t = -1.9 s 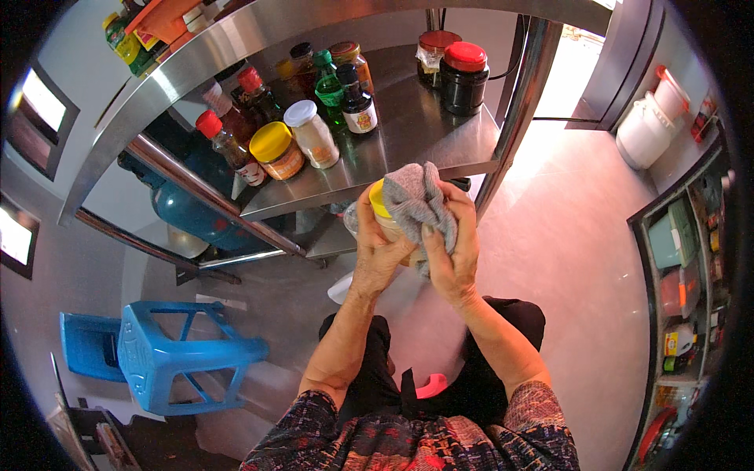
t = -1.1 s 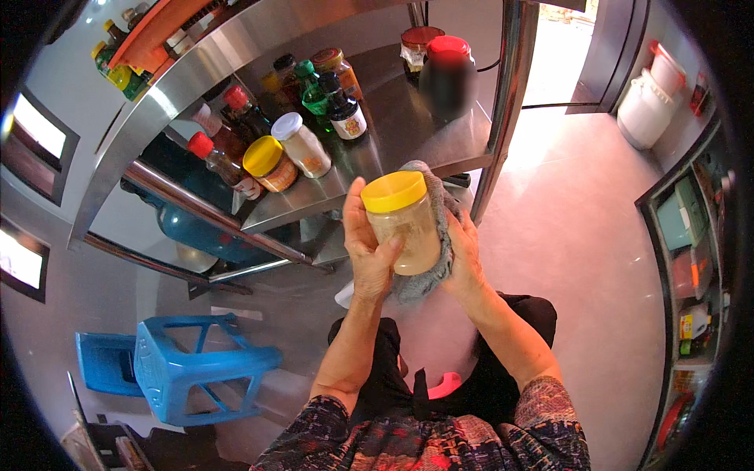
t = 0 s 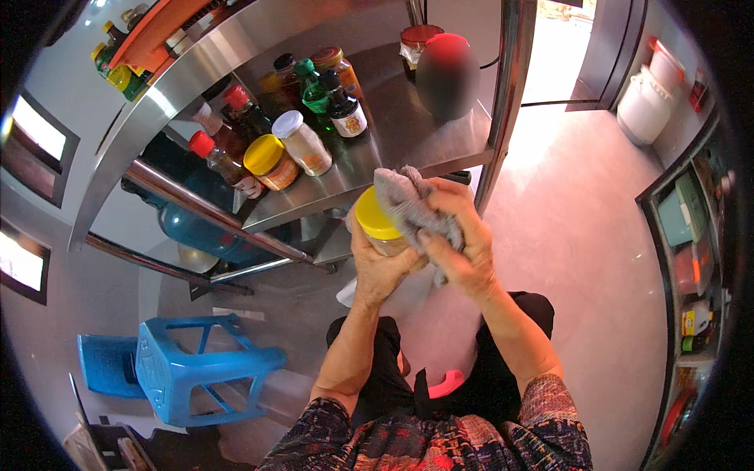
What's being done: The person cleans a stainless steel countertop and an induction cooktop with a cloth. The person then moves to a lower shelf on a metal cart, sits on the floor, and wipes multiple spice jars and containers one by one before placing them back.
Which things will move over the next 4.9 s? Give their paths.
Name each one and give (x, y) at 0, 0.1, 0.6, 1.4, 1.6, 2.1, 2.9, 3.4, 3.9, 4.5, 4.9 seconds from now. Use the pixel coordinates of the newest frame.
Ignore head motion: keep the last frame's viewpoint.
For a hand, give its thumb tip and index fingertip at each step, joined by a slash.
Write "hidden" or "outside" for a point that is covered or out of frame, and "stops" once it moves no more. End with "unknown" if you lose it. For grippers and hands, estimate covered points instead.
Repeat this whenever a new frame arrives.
grey cloth: (412, 207) (405, 213) (454, 218) (434, 237) (456, 214) (388, 260) (417, 237) (403, 241) (424, 216) (425, 220) (411, 235)
yellow-lidded jar of pale powder: (382, 221) (375, 222) (431, 250) (439, 267) (427, 243) (366, 217) (364, 227) (376, 218) (385, 234) (388, 244) (364, 237)
left hand: (430, 251)/(384, 195) (429, 247)/(371, 191) (442, 267)/(420, 215) (457, 284)/(431, 230) (449, 292)/(390, 205) (349, 236)/(375, 214) (332, 246)/(350, 198) (372, 236)/(380, 208) (370, 244)/(365, 207) (378, 268)/(376, 216) (353, 250)/(348, 211)
right hand: (424, 239)/(428, 206) (411, 253)/(419, 221) (444, 220)/(438, 199) (439, 249)/(435, 227) (458, 199)/(447, 189) (384, 288)/(374, 282) (410, 211)/(416, 194) (399, 257)/(409, 219) (412, 233)/(421, 206) (420, 221)/(418, 194) (416, 217)/(408, 200)

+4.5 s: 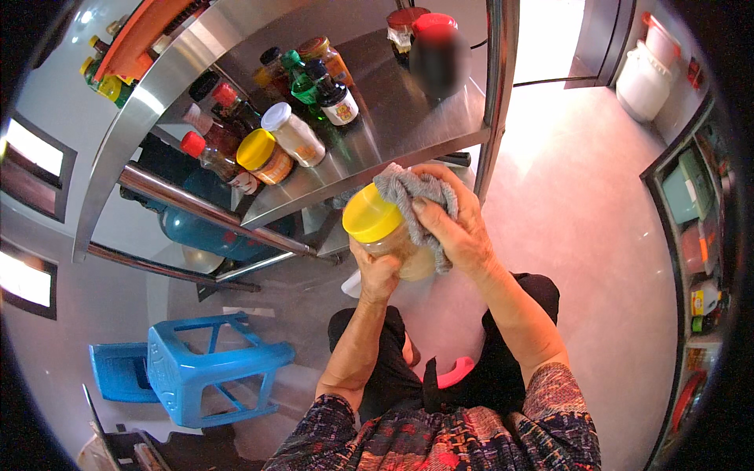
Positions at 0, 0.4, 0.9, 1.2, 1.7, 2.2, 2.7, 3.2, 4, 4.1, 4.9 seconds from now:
grey cloth: (422, 203) (410, 219) (404, 255) (391, 231) (421, 186) (418, 237) (428, 258) (430, 216) (478, 223) (474, 218) (418, 255)
yellow-lidded jar of pale powder: (386, 230) (361, 224) (337, 208) (366, 208) (426, 244) (360, 226) (359, 217) (397, 234) (459, 261) (459, 258) (357, 128)
left hand: (376, 255)/(373, 202) (351, 237)/(345, 199) (325, 214)/(302, 200) (351, 237)/(360, 199) (446, 285)/(407, 207) (336, 244)/(341, 201) (375, 232)/(321, 202) (452, 235)/(388, 185) (466, 273)/(447, 210) (465, 278)/(441, 209) (393, 141)/(325, 124)
right hand: (416, 203)/(413, 176) (413, 200)/(404, 184) (402, 271)/(410, 230) (400, 259)/(401, 215) (439, 190)/(414, 185) (418, 214)/(401, 192) (425, 225)/(410, 209) (440, 237)/(436, 201) (462, 226)/(463, 212) (459, 218)/(455, 209) (412, 255)/(411, 234)

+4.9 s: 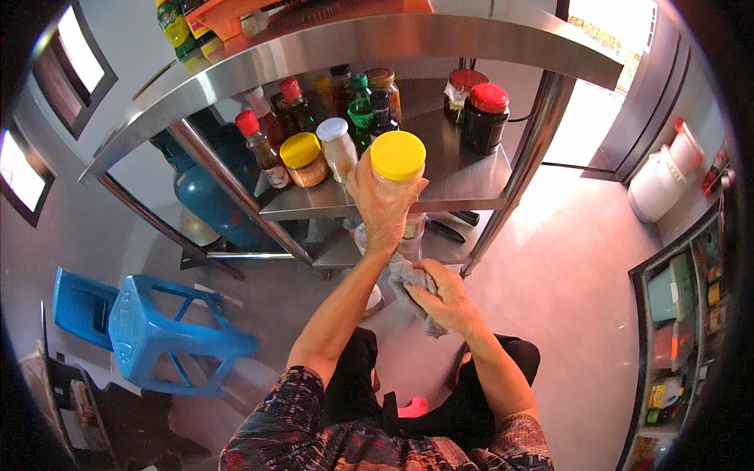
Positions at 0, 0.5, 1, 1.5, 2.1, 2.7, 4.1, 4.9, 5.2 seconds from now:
grey cloth: (415, 290) (409, 288) (407, 292) (405, 294) (473, 239) (421, 249) (374, 282) (393, 259) (410, 263)
yellow-lidded jar of pale powder: (397, 165) (375, 154) stops
yellow-lidded jar of brown paste: (304, 160) (304, 160) (302, 155) (302, 163) (364, 242) (410, 274) (377, 244) (368, 242) (370, 257)
left hand: (422, 186)/(370, 152) (409, 167)/(350, 151) (320, 162)/(280, 150) (323, 171)/(286, 159) (376, 255)/(341, 219) (426, 291)/(405, 246) (361, 253)/(381, 237) (344, 249)/(379, 230) (329, 248)/(372, 229)
right hand: (410, 289)/(413, 270) (410, 290)/(412, 270) (404, 294)/(407, 273) (404, 294)/(406, 274) (470, 240)/(486, 216) (429, 258)/(423, 232) (385, 300)/(378, 281) (395, 278)/(408, 246) (410, 275)/(417, 245)

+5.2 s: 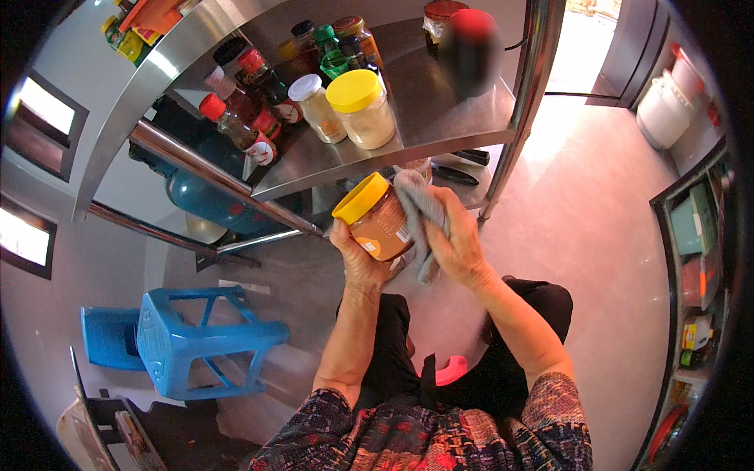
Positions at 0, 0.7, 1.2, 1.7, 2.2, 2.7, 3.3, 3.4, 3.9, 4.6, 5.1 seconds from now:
grey cloth: (419, 217) (441, 230) (408, 226) (423, 234) (451, 231) (389, 215) (377, 217) (388, 214) (354, 227) (373, 224) (400, 224)
yellow-lidded jar of brown paste: (376, 218) (403, 230) (407, 228) (411, 225) (415, 223) (377, 212) (369, 196) (365, 206) (330, 205) (334, 220) (355, 240)
left hand: (326, 218)/(372, 186) (410, 255)/(390, 192) (448, 260)/(386, 186) (445, 253)/(376, 186) (436, 257)/(385, 185) (357, 218)/(370, 189) (341, 207)/(378, 184) (362, 210)/(372, 185) (303, 223)/(342, 189) (295, 234)/(333, 195) (298, 246)/(352, 198)
right hand: (423, 230)/(424, 195) (434, 199)/(425, 187) (429, 249)/(412, 227) (424, 253)/(410, 233) (444, 177)/(431, 175) (399, 234)/(400, 216) (399, 236)/(387, 203) (397, 230)/(390, 191) (368, 245)/(367, 221) (383, 235)/(382, 208) (395, 201)/(393, 187)

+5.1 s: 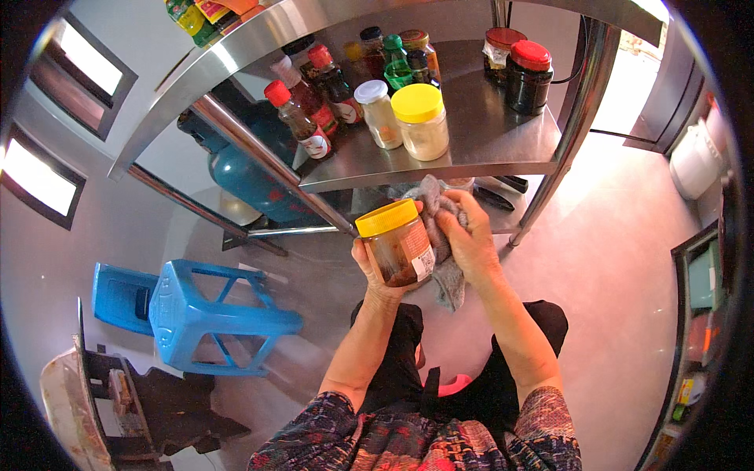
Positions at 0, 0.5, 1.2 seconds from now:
grey cloth: (441, 235) (444, 292) (544, 232)
yellow-lidded jar of brown paste: (397, 244) (381, 224) (482, 157)
left hand: (342, 240)/(400, 203) (345, 237)/(389, 197) (493, 170)/(469, 134)
right hand: (440, 213)/(439, 200) (425, 258)/(417, 249) (570, 199)/(558, 187)

